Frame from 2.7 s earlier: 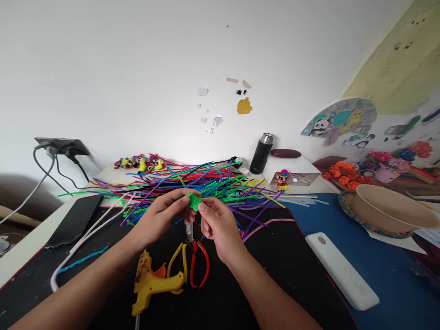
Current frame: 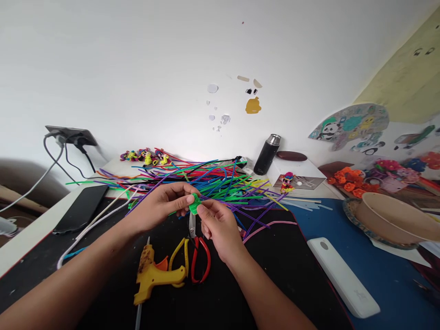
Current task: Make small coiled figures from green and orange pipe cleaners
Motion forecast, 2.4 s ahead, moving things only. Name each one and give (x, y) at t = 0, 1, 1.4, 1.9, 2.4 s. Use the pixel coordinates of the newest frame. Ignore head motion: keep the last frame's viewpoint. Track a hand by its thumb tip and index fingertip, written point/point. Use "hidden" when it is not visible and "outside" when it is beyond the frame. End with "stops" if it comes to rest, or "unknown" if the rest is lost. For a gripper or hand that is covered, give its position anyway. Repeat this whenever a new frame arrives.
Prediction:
green pipe cleaner coil: (195, 204) (200, 204) (200, 204) (187, 189) (190, 193)
left hand: (197, 197)/(197, 200) (201, 196)/(196, 203) (203, 196)/(194, 202) (187, 178)/(180, 187) (190, 181)/(183, 190)
right hand: (197, 203)/(197, 210) (195, 207)/(198, 200) (198, 206)/(195, 202) (199, 205)/(191, 212) (203, 201)/(207, 227)

